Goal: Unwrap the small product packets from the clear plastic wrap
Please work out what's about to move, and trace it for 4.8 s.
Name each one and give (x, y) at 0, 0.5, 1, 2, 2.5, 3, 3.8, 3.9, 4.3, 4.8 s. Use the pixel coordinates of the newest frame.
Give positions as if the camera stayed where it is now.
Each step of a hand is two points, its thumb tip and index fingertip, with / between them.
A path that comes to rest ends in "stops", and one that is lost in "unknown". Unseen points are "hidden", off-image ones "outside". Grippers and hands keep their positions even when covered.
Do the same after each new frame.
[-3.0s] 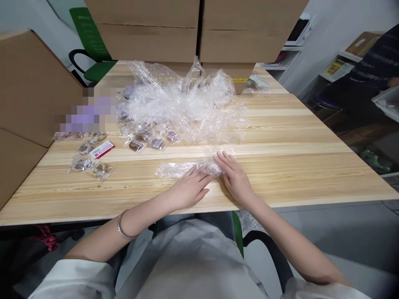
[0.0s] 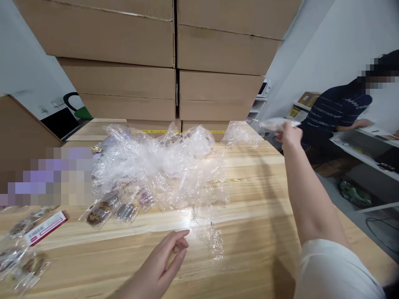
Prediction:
clear plastic wrap sheet: (201, 189) (201, 189) (202, 185) (198, 192) (182, 224) (166, 268) (216, 296) (206, 294) (167, 277) (169, 271)
left hand: (181, 252)/(189, 234) (182, 247)/(190, 228) (181, 247)/(190, 235) (120, 231)/(132, 211) (84, 283)/(92, 260) outside (155, 261)/(153, 234) (154, 252)/(150, 223) (68, 254)/(81, 230) (52, 184)/(35, 177)

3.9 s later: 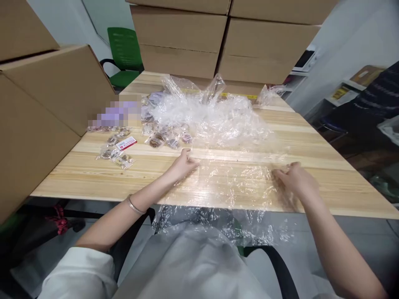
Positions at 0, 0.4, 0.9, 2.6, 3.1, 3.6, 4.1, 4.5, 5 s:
clear plastic wrap sheet: (228, 198) (198, 190) (199, 189) (199, 189) (199, 189) (199, 189) (199, 189) (199, 189) (202, 187)
purple and silver foil packets: hidden hidden hidden hidden (156, 113) (117, 77) (203, 163) (213, 174) (225, 166)
left hand: (197, 163)/(192, 150) (152, 147)/(153, 140) (120, 119)/(108, 113) (160, 115)/(158, 113) (154, 116)/(152, 113) (110, 84)/(105, 70) (190, 157)/(198, 155) (210, 189)/(224, 185) (194, 157)/(210, 147)

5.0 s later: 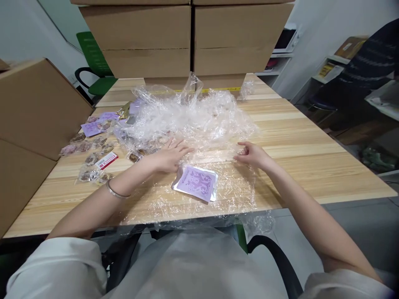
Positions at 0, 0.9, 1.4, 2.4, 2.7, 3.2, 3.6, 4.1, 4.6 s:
clear plastic wrap sheet: (196, 191) (214, 192) (217, 193) (208, 181) (210, 187) (209, 186) (211, 177) (213, 179) (222, 175)
purple and silver foil packets: (196, 183) (196, 183) (196, 183) (212, 166) (211, 180) (211, 179) (212, 176) (214, 177) (211, 177)
left hand: (179, 166)/(195, 152) (151, 166)/(160, 169) (151, 210)/(161, 200) (157, 163)/(159, 169) (154, 185)/(161, 189) (176, 187)/(176, 175) (161, 178)/(165, 183) (166, 196)/(169, 179) (175, 173)/(185, 168)
right hand: (233, 156)/(238, 142) (263, 156)/(266, 156) (286, 160)/(284, 165) (259, 160)/(262, 166) (262, 176)/(257, 182) (244, 183)/(239, 172) (255, 172)/(253, 177) (254, 179)/(246, 163) (206, 190)/(197, 176)

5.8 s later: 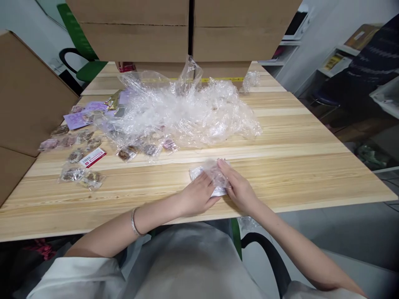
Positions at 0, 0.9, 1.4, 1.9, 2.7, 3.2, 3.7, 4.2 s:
clear plastic wrap sheet: (211, 179) (216, 179) (303, 134) (266, 78) (266, 78) (266, 78) (266, 78) hidden
purple and silver foil packets: (210, 180) (216, 180) (301, 135) (266, 78) (266, 78) (266, 78) (266, 78) hidden
clear plastic wrap sheet: hidden hidden hidden (230, 116) (220, 103) (206, 156) (209, 188) (223, 184)
left hand: (219, 199)/(226, 180) (201, 190)/(213, 177) (211, 169)/(213, 172) (210, 173)/(213, 176) (203, 162)/(204, 150) (187, 155)/(194, 150) (175, 145)/(186, 148) (153, 148)/(155, 162)
right hand: (225, 180)/(216, 161) (229, 195)/(222, 176) (306, 141)/(302, 142) unknown

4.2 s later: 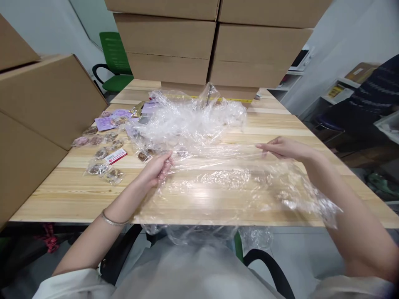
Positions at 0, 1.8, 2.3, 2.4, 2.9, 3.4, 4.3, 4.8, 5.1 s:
clear plastic wrap sheet: (234, 189) (228, 175) (228, 175) (228, 175) (228, 175) (228, 175) (227, 185) (225, 179) (226, 172)
stack of purple sachets: hidden (122, 104) (122, 101) (122, 100) (122, 96) (227, 170) (231, 187) stops
left hand: (172, 152)/(173, 164) (121, 102)/(117, 99) unknown
right hand: (256, 147)/(265, 157) (212, 185)/(213, 163) (212, 185)/(213, 163) (212, 184)/(213, 163) (212, 184)/(213, 164) (245, 160)/(228, 153) (261, 203)/(249, 196) (254, 189)/(254, 200) (251, 175)/(259, 192)

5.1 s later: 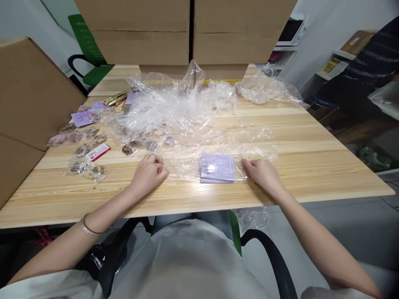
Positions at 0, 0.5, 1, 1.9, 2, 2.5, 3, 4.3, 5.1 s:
clear plastic wrap sheet: (215, 158) (215, 159) (215, 155) (209, 159) (209, 159) (212, 164) (214, 166) (214, 164) (189, 166)
stack of purple sachets: (217, 168) (214, 164) (218, 165) (213, 175) (213, 174) (206, 167) (205, 172) (207, 167) (204, 167)
left hand: (164, 168)/(159, 176) (216, 205)/(223, 199) (199, 172)/(201, 150) (188, 179)/(204, 167) (185, 178)/(200, 167) (173, 164)/(171, 174) (166, 172)/(157, 176) (177, 167)/(182, 159) (210, 179)/(215, 168)
right hand: (242, 158)/(250, 175) (222, 170)/(214, 162) (232, 183)/(224, 152) (237, 182)/(219, 163) (236, 178)/(222, 163) (236, 164)/(243, 176) (238, 168)/(251, 170) (253, 150)/(267, 141) (207, 164)/(208, 157)

